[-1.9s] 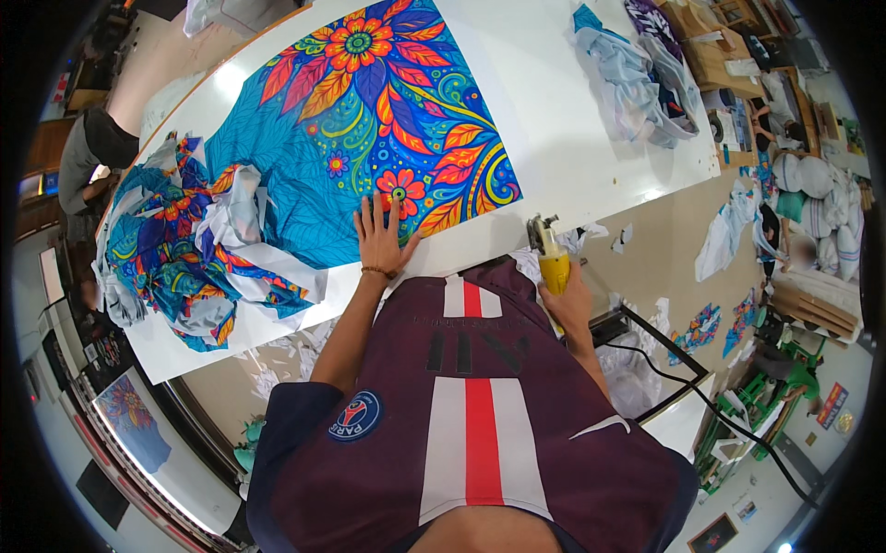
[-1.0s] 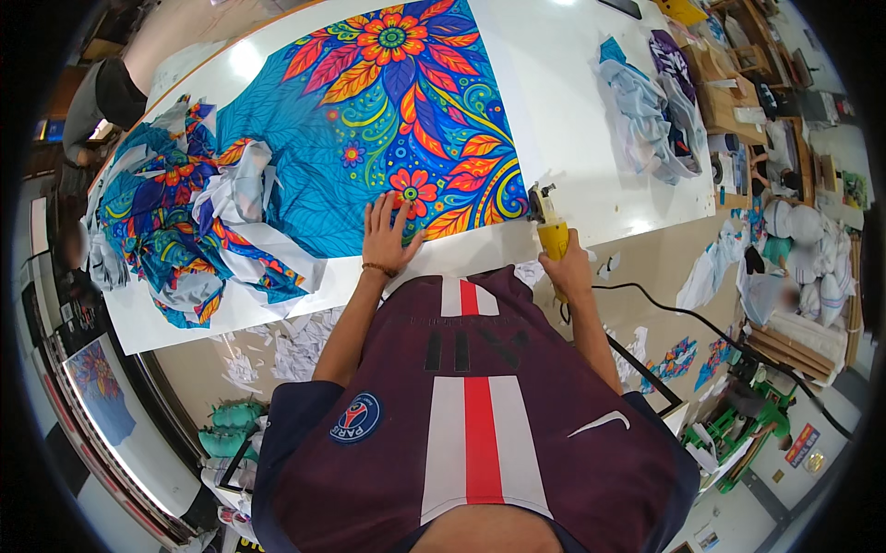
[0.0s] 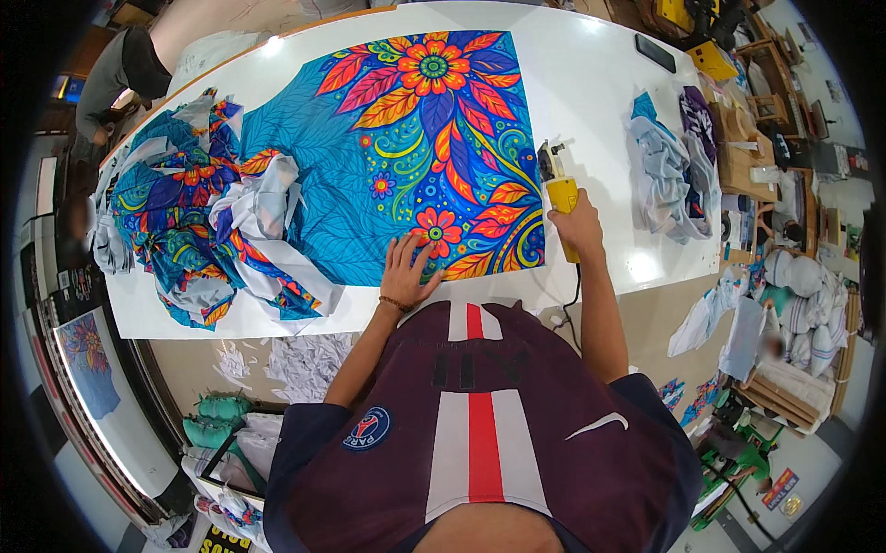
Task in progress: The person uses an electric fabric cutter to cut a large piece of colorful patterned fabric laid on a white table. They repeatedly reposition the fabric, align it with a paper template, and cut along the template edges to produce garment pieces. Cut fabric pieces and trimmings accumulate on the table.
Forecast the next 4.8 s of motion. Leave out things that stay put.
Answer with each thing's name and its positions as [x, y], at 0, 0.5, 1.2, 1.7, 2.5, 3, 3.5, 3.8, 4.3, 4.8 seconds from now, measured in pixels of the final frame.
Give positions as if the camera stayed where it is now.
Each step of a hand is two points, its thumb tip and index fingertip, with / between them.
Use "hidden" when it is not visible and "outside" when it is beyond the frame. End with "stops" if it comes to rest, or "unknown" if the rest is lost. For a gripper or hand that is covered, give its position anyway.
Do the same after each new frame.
yellow electric fabric cutter: [561, 189] [549, 116] [529, 36] [554, 91] [633, 230] [627, 202] [633, 161] [645, 188] stops
teal floral cut garment panel: [404, 163] [404, 163] [404, 163] [403, 147] [145, 163] [137, 176] stops
teal floral fabric sheet with logo and white margins: [263, 231] [263, 231] [263, 231] [263, 231] [263, 231] [263, 231] [263, 231] [262, 234] [330, 239] [413, 180]
long white fabric offcut strip: [550, 145] [550, 145] [550, 145] [550, 145] [550, 145] [535, 170] [373, 355] hidden hidden hidden
left hand: [440, 272]/[431, 245] [441, 275]/[432, 249] [442, 277]/[432, 252] [401, 182]/[366, 166] [183, 135]/[163, 140] [527, 253]/[537, 238] [353, 384]/[349, 388] [312, 274]/[299, 281] [468, 258]/[478, 244] [142, 170]/[122, 141]
right hand: [552, 214]/[573, 201] [545, 148]/[568, 135] [530, 69]/[551, 62] [562, 115]/[565, 110] [609, 237]/[615, 231] [599, 214]/[604, 209] [631, 166]/[638, 165] [571, 158]/[579, 149] [459, 226]/[441, 190] [691, 162]/[705, 126]

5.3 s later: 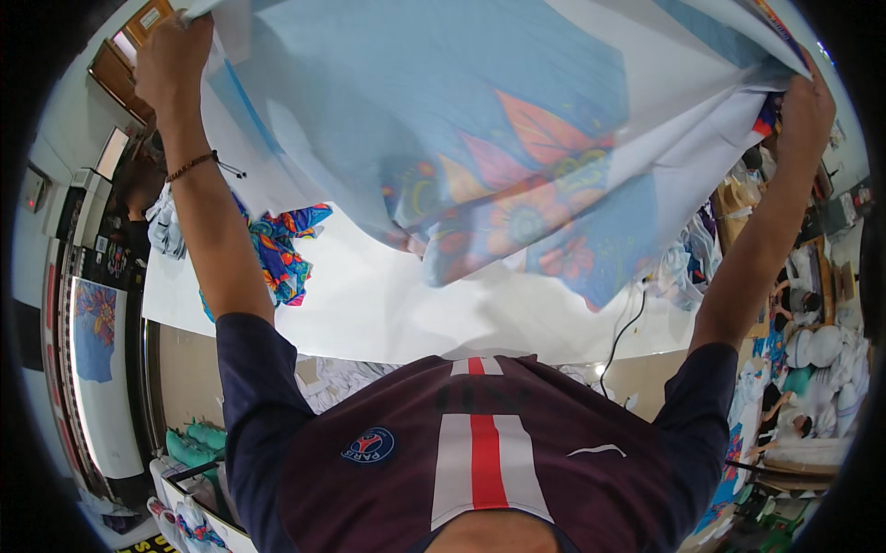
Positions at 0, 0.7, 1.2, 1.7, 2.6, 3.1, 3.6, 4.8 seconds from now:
teal floral fabric sheet with logo and white margins: [491, 145] [499, 172] [542, 129] [474, 188] [478, 227] [441, 247] [447, 268] [444, 233]
left hand: [197, 19]/[189, 22] outside [311, 60]/[318, 51] [156, 140]/[142, 130] [380, 307]/[383, 288] [171, 239]/[161, 222] [256, 188]/[251, 189] [408, 294]/[380, 260]
right hand: [789, 67]/[782, 47] outside [730, 13]/outside [802, 218]/[807, 190] [673, 290]/[673, 271] [728, 207]/[729, 196] [579, 158]/[581, 150] [566, 331]/[583, 317]

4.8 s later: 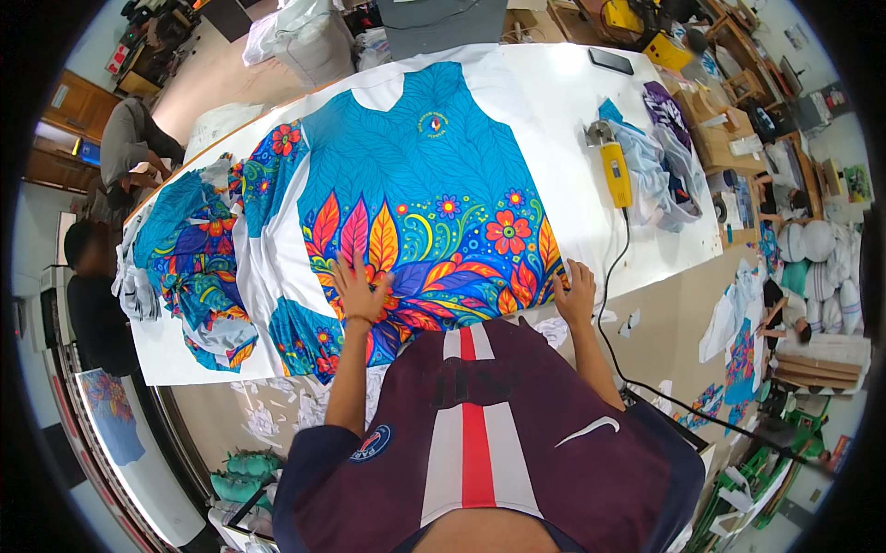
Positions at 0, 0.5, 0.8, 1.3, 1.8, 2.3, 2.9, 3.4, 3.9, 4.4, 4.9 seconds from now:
yellow electric fabric cutter: [613, 166] [613, 166] [613, 166] [613, 166] [613, 166] [613, 166] [613, 166] [613, 166] [613, 166] [638, 108] [644, 128]
teal floral fabric sheet with logo and white margins: [401, 207] [408, 218] [406, 216] [407, 213] [418, 202] [376, 128] [403, 174] [378, 176] [374, 163] [383, 157] [383, 157]
left hand: [383, 274]/[346, 248] [402, 327]/[360, 288] [408, 326]/[375, 292] [399, 321]/[407, 341] [328, 301]/[336, 282] [175, 199]/[185, 186] [215, 348]/[214, 334] [243, 336]/[244, 330] [237, 340]/[249, 355] [369, 254]/[325, 235] [388, 271]/[325, 234]
right hand: [554, 273]/[569, 256] [572, 281]/[582, 266] [594, 270]/[601, 267] [574, 261]/[567, 256] [646, 211]/[621, 193] [575, 54]/[589, 31] [643, 178]/[637, 174] [577, 196]/[577, 194] [639, 168]/[646, 162] [638, 114]/[658, 120] [652, 144]/[647, 135]

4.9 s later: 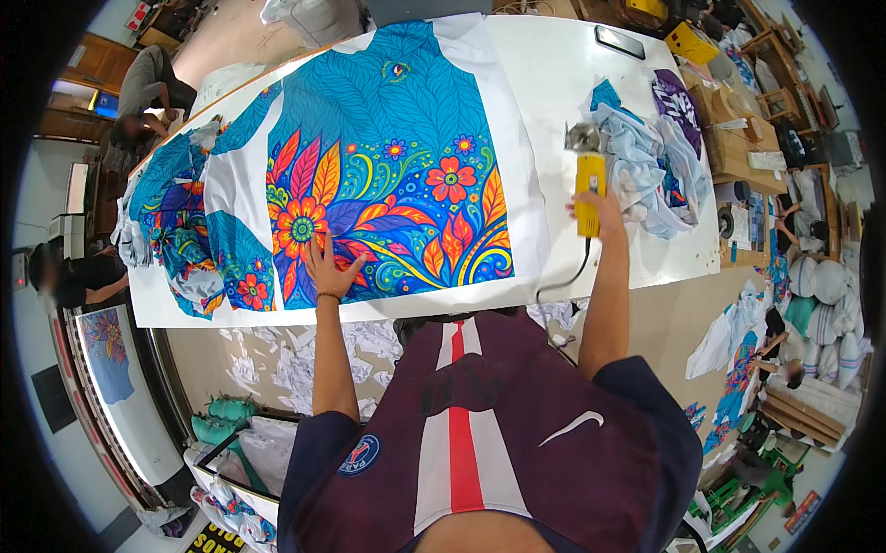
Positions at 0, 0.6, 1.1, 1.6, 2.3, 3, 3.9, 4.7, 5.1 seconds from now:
yellow electric fabric cutter: [590, 177] [573, 291] [569, 306] [546, 323] [545, 299] [538, 212] [517, 108] [531, 143] [544, 231]
teal floral fabric sheet with logo and white margins: [374, 177] [374, 177] [374, 177] [374, 177] [374, 177] [374, 177] [374, 177] [370, 177] [378, 198]
left hand: [367, 261]/[328, 229] [369, 279]/[320, 245] [371, 282]/[324, 249] [365, 281]/[335, 256] [359, 273]/[334, 256] [360, 274]/[337, 259] [364, 278]/[340, 262] [410, 266]/[371, 226] [402, 290]/[390, 274]
right hand: [578, 196]/[583, 186] [547, 312]/[567, 299] [544, 325]/[569, 315] [526, 341]/[555, 328] [528, 318]/[554, 308] [521, 238]/[547, 225] [501, 127]/[525, 117] [515, 156]/[535, 149] [527, 249]/[549, 241]

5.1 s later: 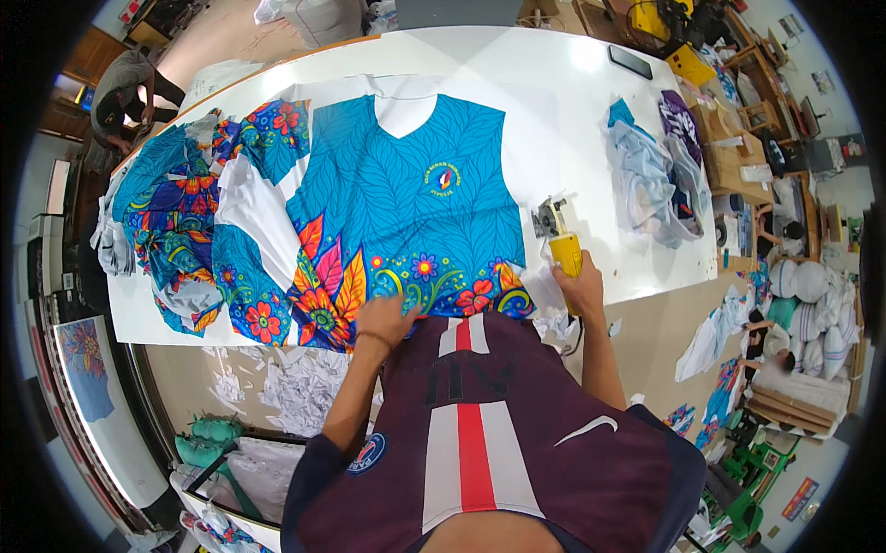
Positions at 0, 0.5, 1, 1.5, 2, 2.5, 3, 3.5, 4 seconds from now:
yellow electric fabric cutter: [563, 247] [569, 249] [579, 244] [582, 242] [577, 235] [570, 230] [555, 222] [540, 208] [533, 174]
left hand: [427, 315]/[411, 297] [476, 318]/[485, 310] [470, 319]/[491, 308] [480, 312]/[490, 296] unknown
right hand: [556, 268]/[575, 259] [568, 272]/[585, 254] [579, 268]/[594, 249] [584, 264]/[596, 242] [582, 258]/[590, 232] [575, 255]/[585, 229] [558, 247]/[573, 224] [535, 232]/[556, 218] [520, 195]/[547, 189]

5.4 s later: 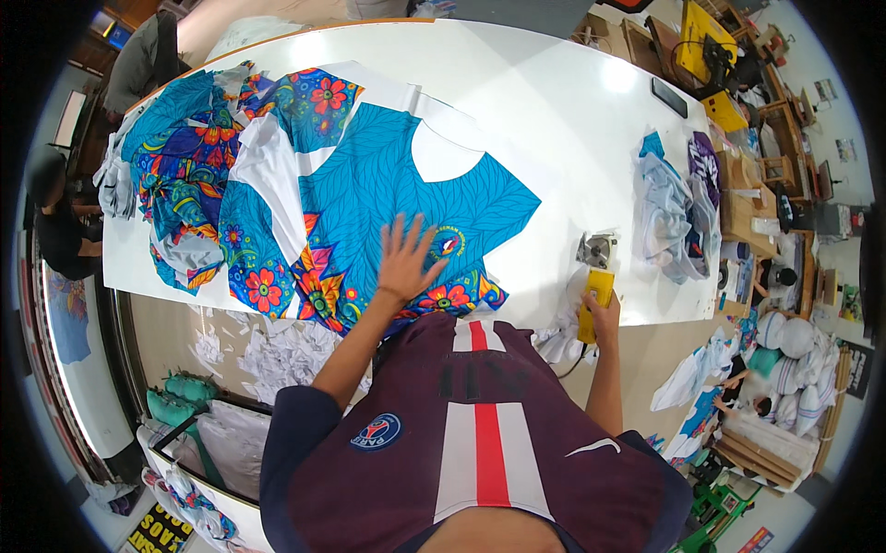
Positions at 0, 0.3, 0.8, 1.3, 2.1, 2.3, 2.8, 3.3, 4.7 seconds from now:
yellow electric fabric cutter: [598, 286] [593, 315] [587, 297] [583, 273] [555, 226] [546, 212] [554, 180] [545, 164] [523, 179]
left hand: [444, 266]/[435, 229] [495, 284]/[501, 251] [457, 266]/[433, 227] [457, 270]/[423, 228] unknown
right hand: [584, 292]/[590, 287] [581, 332]/[597, 321] [582, 318]/[599, 300] [582, 295]/[597, 275] [557, 252]/[571, 226] [548, 236]/[561, 211] [567, 199]/[561, 171] [564, 173]/[545, 152] [546, 188]/[526, 166]

